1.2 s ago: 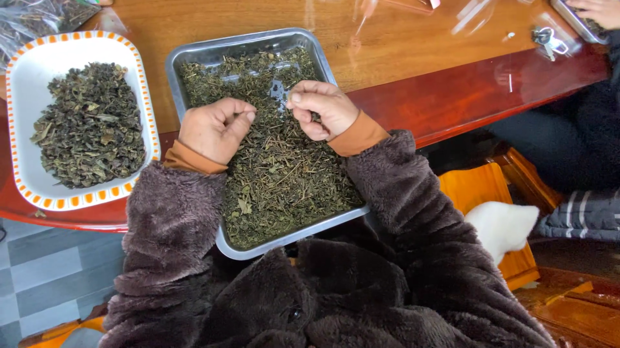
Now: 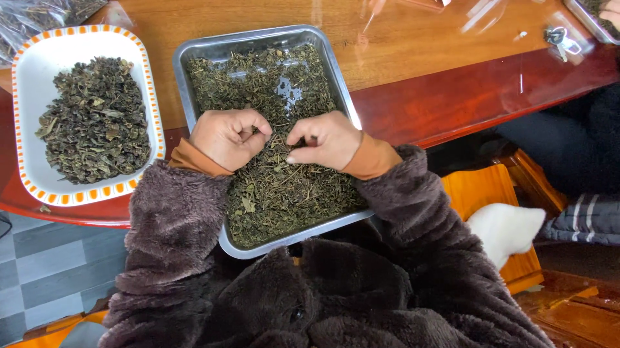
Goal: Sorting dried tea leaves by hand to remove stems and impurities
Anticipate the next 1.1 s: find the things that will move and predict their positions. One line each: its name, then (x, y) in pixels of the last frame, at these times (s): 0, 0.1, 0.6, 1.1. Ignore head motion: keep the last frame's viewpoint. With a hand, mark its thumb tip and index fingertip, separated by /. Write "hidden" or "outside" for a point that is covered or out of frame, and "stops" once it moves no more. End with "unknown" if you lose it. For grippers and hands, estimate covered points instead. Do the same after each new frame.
dried tea leaf piece: (256, 130) (253, 126) (242, 114) (243, 114)
dried tea sprig: (289, 154) (291, 157) (285, 141) (276, 121)
left hand: (262, 134)/(271, 131) (260, 133)/(268, 129) (251, 112)/(256, 111) (252, 119)/(256, 113)
right hand: (289, 148)/(289, 146) (290, 145)/(289, 145) (292, 143)/(287, 142) (282, 121)/(275, 121)

